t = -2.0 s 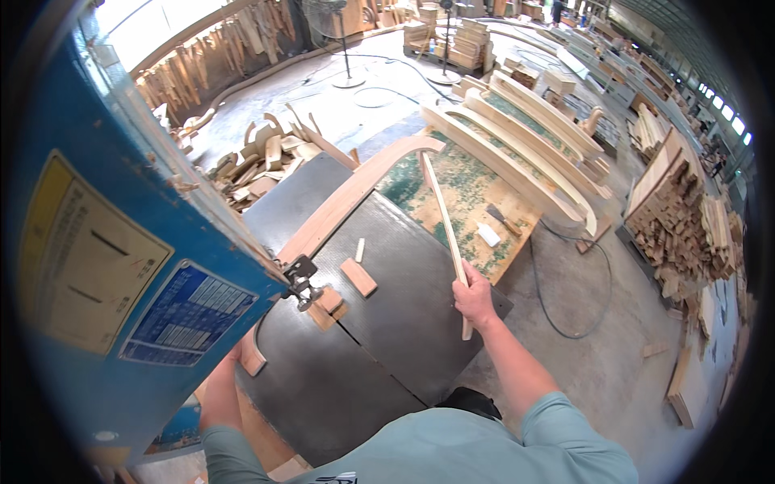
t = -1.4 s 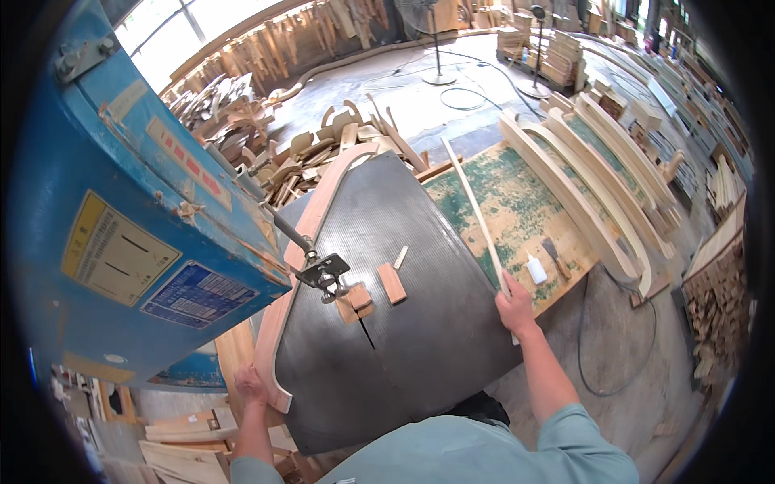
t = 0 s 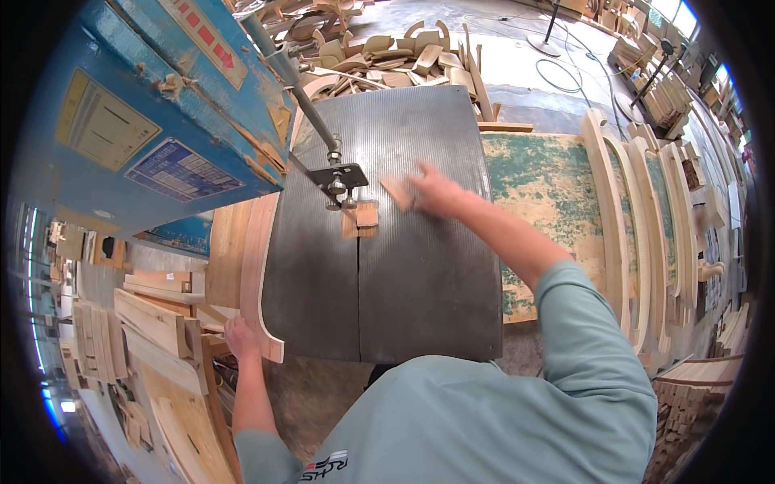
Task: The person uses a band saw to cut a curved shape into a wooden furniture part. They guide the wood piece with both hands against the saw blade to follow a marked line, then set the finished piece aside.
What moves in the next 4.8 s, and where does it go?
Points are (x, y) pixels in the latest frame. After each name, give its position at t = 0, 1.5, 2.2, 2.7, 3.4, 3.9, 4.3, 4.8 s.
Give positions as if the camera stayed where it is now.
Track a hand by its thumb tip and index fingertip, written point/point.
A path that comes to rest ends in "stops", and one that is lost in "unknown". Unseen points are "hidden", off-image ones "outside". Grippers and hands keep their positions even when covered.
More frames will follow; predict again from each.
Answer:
long curved wooden furniture part: (258, 230) (268, 225) (282, 273) (311, 283) (325, 282) (370, 288) (378, 336) (317, 331)
left hand: (243, 320)/(242, 320) (283, 319)/(276, 306) (348, 349)/(340, 328) (391, 362)/(394, 348) (358, 331)/(345, 300) (357, 313)/(361, 269) (377, 360)/(372, 322) (258, 343)/(252, 308)
right hand: (415, 206)/(407, 177) (390, 324)/(391, 312) (372, 346)/(405, 317) (417, 352)/(460, 313) (442, 368)/(472, 321) (516, 344)/(532, 322) (542, 336)/(547, 324) (438, 297)/(460, 283)

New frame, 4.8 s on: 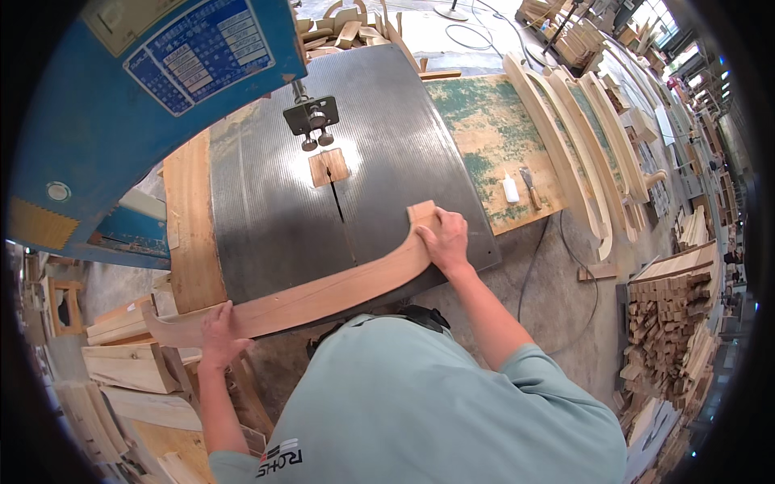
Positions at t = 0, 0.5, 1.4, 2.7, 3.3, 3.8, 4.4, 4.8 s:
long curved wooden furniture part: (309, 301) (266, 276) (258, 254) (256, 249) (257, 249) (256, 247) (259, 251) (261, 254)
left hand: (247, 342)/(229, 303) (207, 319)/(196, 280) (196, 294)/(191, 260) (195, 290)/(189, 255) (196, 290)/(190, 255) (197, 290)/(190, 255) (205, 301)/(195, 268) (207, 305)/(196, 272)
right hand: (420, 229)/(437, 209) (363, 207)/(372, 195) (350, 188)/(357, 182) (348, 184)/(355, 180) (348, 180)/(356, 175) (348, 176)/(354, 172) stops

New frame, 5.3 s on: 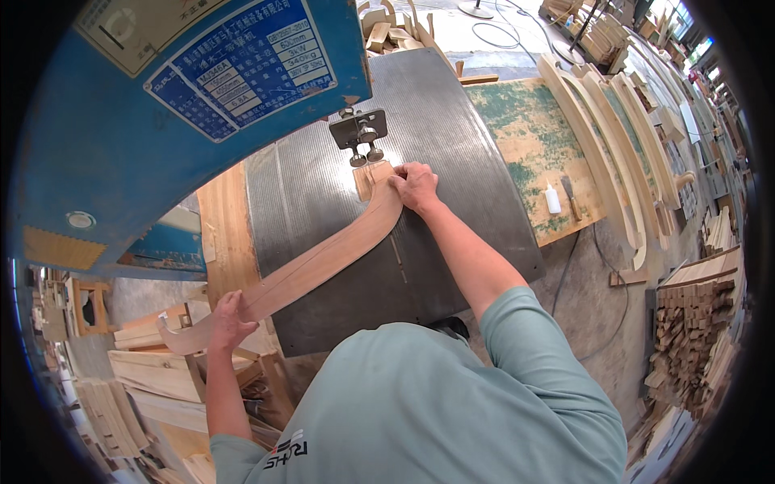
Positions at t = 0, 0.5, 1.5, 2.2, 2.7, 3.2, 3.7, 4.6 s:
left hand: (254, 324)/(239, 292) (254, 322)/(241, 289) (262, 314)/(249, 287) (250, 324)/(236, 291) (246, 322)/(235, 288) (245, 323)/(234, 289) (251, 333)/(238, 300) (264, 344)/(248, 312)
right hand: (391, 178)/(396, 173) (394, 179)/(398, 176) (411, 172)/(414, 168) (394, 180)/(398, 176) (396, 183)/(402, 177) (395, 184)/(399, 180) (395, 181)/(401, 175) (391, 175)/(394, 171)

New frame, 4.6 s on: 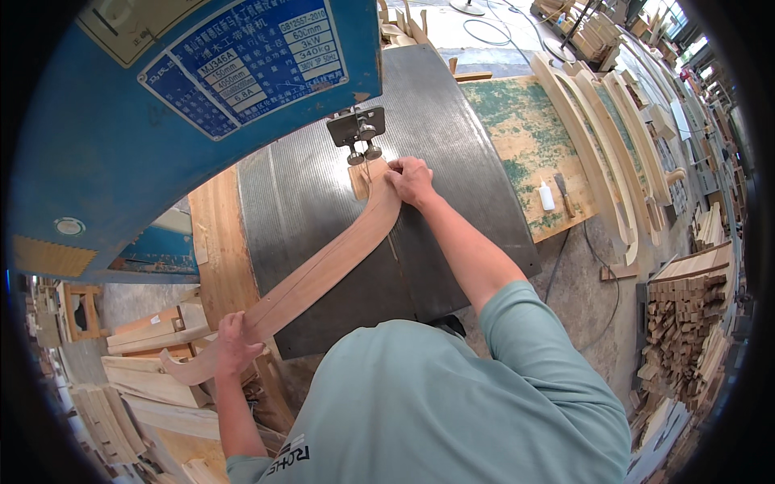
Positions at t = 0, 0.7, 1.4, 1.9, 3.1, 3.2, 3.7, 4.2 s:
long curved wooden furniture part: (310, 281) (313, 283) (320, 288) (325, 294) (340, 297) (340, 298) (347, 301) (356, 303)
left hand: (259, 346)/(242, 314) (266, 350)/(247, 319) (285, 362)/(260, 332) (296, 367)/(269, 338) (321, 372)/(289, 348) (324, 373)/(291, 350) (337, 374)/(303, 354) (351, 375)/(315, 356)
right hand: (385, 173)/(387, 168) (382, 169)/(385, 164) (379, 166)/(382, 161) (377, 164)/(379, 159) stops

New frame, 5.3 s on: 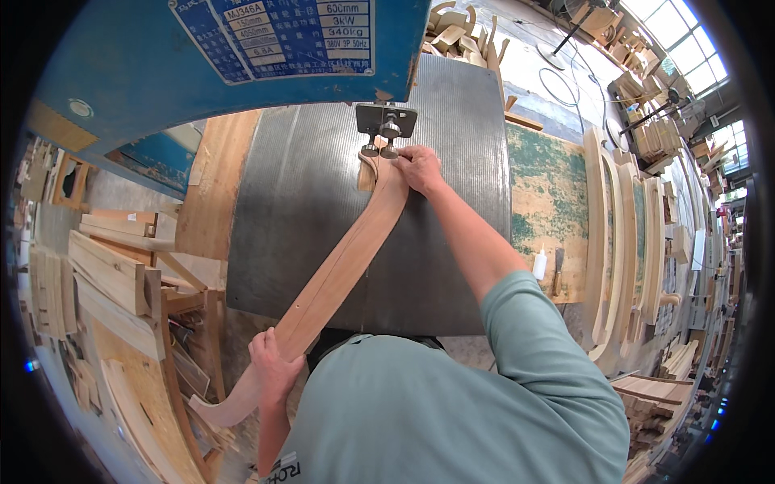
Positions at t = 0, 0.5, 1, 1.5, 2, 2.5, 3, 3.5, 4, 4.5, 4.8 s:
long curved wooden furniture part: (326, 290) (327, 290) (329, 289) (332, 291) (335, 290) (335, 289) (331, 293) (348, 326) (350, 327) (364, 338) (366, 338)
left hand: (299, 357)/(272, 329) (300, 358)/(273, 330) (302, 358)/(275, 330) (312, 360)/(281, 333) (315, 358)/(284, 331) (316, 358)/(286, 331) (305, 355)/(278, 327) (318, 358)/(305, 324) (346, 349)/(364, 321) (343, 348)/(365, 325) (320, 331)/(318, 296)
right hand: (393, 159)/(394, 152) (390, 159)/(393, 151) (389, 155)/(391, 148) (388, 154)/(391, 145) (388, 151)/(393, 146) (390, 149)/(394, 145) (406, 157)/(409, 150) (479, 232)/(479, 201) (458, 383)/(472, 343) (401, 431)/(427, 410) (413, 427)/(436, 405)

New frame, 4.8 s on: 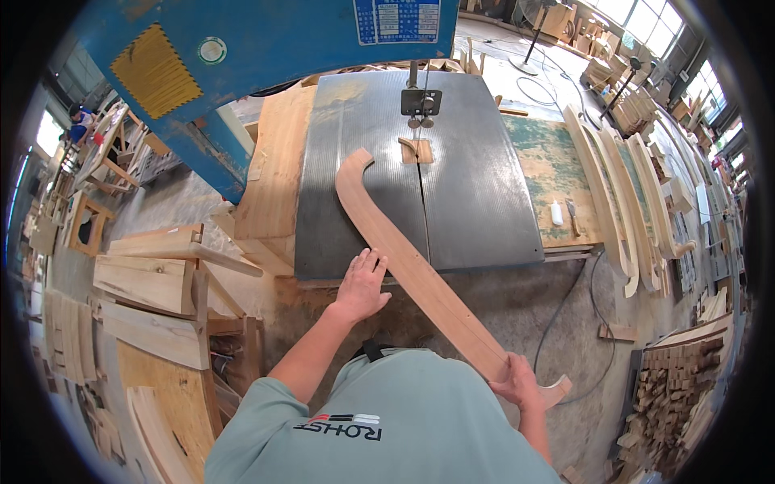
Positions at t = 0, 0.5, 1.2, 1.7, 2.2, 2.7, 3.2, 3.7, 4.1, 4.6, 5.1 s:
long curved wooden furniture part: (430, 293) (468, 294) (464, 255) (474, 236) (479, 232) (477, 230) (483, 223) (485, 232) (484, 221) stops
left hand: (387, 294)/(383, 257) (391, 244)/(359, 207) (389, 227)/(380, 180) (398, 202)/(391, 159) (415, 213)/(400, 170) (414, 207)/(397, 160) (422, 205)/(397, 161) unknown
right hand: (490, 385)/(507, 356) (563, 353)/(569, 320) (526, 312)/(537, 276) (530, 295)/(540, 261) (532, 277)/(535, 242) (527, 276)/(529, 244) (535, 265)/(535, 235) stops

